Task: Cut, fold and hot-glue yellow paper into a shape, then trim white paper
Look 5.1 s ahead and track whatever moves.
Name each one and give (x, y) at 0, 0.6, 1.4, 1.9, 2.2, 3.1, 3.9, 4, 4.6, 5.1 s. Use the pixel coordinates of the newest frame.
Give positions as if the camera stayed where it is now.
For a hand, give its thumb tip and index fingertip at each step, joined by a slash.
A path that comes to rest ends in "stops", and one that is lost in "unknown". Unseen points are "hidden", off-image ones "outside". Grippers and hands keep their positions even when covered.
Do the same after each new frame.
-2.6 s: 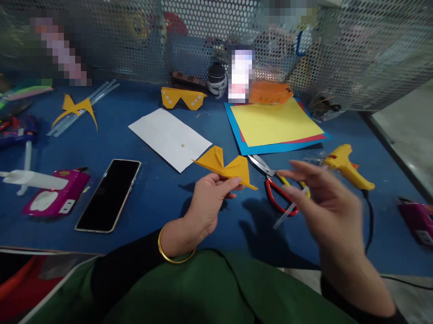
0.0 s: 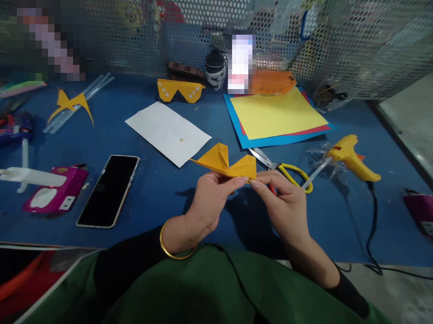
folded yellow paper shape: (228, 167) (226, 165) (224, 164) (226, 165) (228, 168) (218, 167) (230, 161) (235, 163) (260, 193) (250, 194)
left hand: (250, 176)/(247, 171) (247, 175)/(241, 172) (247, 174)/(241, 170) (248, 177)/(242, 174) (252, 177)/(247, 172) (253, 174)/(243, 172) (249, 170)/(244, 170) (250, 172)/(250, 175) (258, 196)/(251, 206) (248, 182)/(250, 181)
right hand: (253, 182)/(251, 185) (291, 173)/(285, 200) (270, 175)/(265, 166) (267, 178)/(266, 183) (253, 182)/(252, 189) (286, 173)/(278, 161) (289, 173)/(282, 190) (294, 172)/(290, 199) (272, 176)/(272, 175) (262, 179)/(261, 178)

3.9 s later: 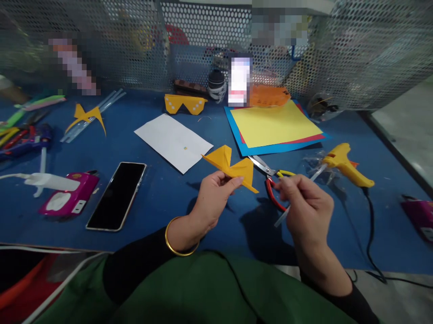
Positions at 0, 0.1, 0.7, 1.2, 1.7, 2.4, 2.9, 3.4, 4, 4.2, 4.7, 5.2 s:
folded yellow paper shape: (231, 167) (236, 169) (260, 197) (250, 198) (247, 189) (247, 189) (247, 192) (249, 193) stops
yellow hot glue gun: (344, 163) (344, 163) (344, 163) (344, 163) (344, 163) (328, 183) (307, 212) (301, 208) stops
left hand: (248, 175)/(244, 176) (249, 177)/(249, 180) (257, 200)/(251, 209) (248, 187)/(250, 186) (248, 183)/(249, 184) (244, 185)/(249, 181) (244, 186)/(251, 181) (245, 186)/(251, 183) stops
right hand: (285, 178)/(280, 194) (290, 177)/(288, 202) (270, 181)/(271, 180) (261, 184)/(260, 183) (351, 168)/(361, 159) unknown

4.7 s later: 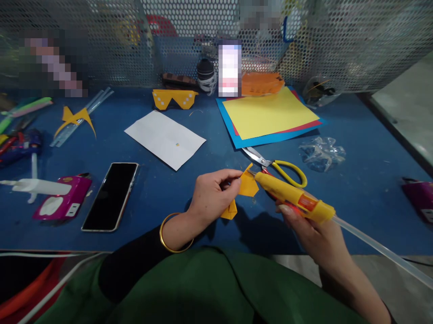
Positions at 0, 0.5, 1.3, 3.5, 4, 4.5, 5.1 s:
folded yellow paper shape: (244, 188) (244, 188) (244, 188) (239, 194) (234, 196) (239, 195) (238, 179)
yellow hot glue gun: (293, 196) (294, 197) (294, 197) hidden hidden (341, 149) (341, 149)
left hand: (238, 180)/(245, 178) (237, 181)/(245, 178) (238, 181)/(245, 178) (243, 179)/(246, 174) (241, 179)/(240, 180) (245, 183)/(245, 186) (247, 189)/(256, 191)

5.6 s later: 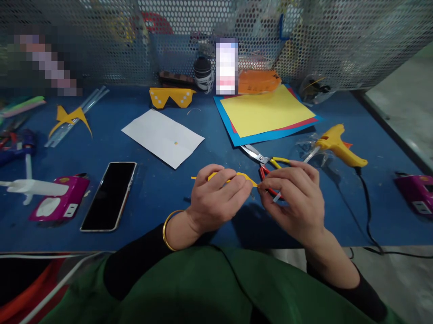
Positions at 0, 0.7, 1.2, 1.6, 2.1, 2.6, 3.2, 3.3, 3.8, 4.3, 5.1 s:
folded yellow paper shape: (237, 176) (239, 191) (241, 190) (242, 191) (241, 189) (235, 187) (237, 188) (238, 186) (235, 189) (240, 192) (237, 189)
left hand: (245, 184)/(253, 187) (244, 179)/(243, 180) (240, 180)/(243, 182) (241, 180)/(244, 184) (239, 182)/(243, 185) (239, 174)/(238, 176) (236, 179)/(240, 183) (235, 178)/(238, 180) (239, 174)/(239, 178) (238, 180)/(241, 186) (239, 177)/(240, 180)
right hand: (263, 186)/(262, 188) (273, 159)/(265, 171) (249, 172)/(253, 155) (246, 173)/(253, 158) (259, 162)/(264, 149) (268, 145)/(263, 166) (242, 168)/(247, 180) (248, 164)/(242, 163) (267, 154)/(270, 176) (241, 172)/(246, 179) (248, 168)/(247, 164)

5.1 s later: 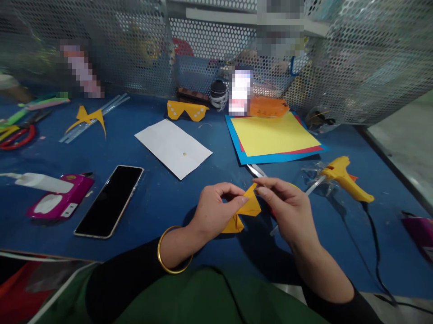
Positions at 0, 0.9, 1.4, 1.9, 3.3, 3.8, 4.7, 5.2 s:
folded yellow paper shape: (244, 210) (226, 202) (229, 203) (228, 205) (229, 198) (233, 204) (236, 200) (242, 199)
left hand: (246, 198)/(248, 201) (239, 175)/(237, 179) (240, 183)/(239, 187) (242, 183)/(240, 187) (238, 181)/(237, 186) (240, 187)/(239, 193) stops
right hand: (256, 189)/(256, 184) (277, 145)/(279, 172) (238, 174)/(242, 180) (257, 158)/(249, 173) (259, 159)/(261, 175) (237, 177)/(247, 189) (246, 168)/(252, 181) (251, 162)/(253, 182)

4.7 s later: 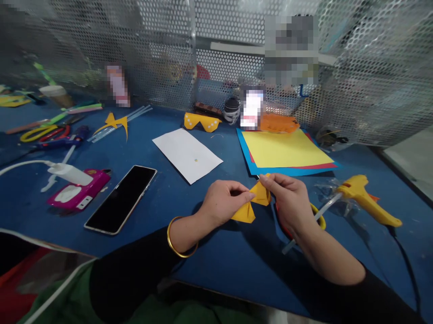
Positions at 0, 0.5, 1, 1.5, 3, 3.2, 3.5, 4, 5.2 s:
folded yellow paper shape: (251, 202) (252, 201) (251, 201) (251, 196) (239, 216) stops
left hand: (256, 194)/(252, 200) (253, 194)/(249, 201) (254, 194)/(249, 201) (254, 191)/(250, 197) (194, 180)/(193, 187) (196, 183)/(197, 188) (207, 190)/(209, 183) (248, 194)/(247, 198) (215, 190)/(207, 198)
right hand: (259, 175)/(264, 189) (264, 169)/(265, 190) (260, 171)/(263, 190) (262, 169)/(261, 185) (259, 180)/(251, 181) (256, 182)/(254, 188) (251, 187)/(254, 194) (242, 194)/(252, 199) (222, 168)/(220, 168)

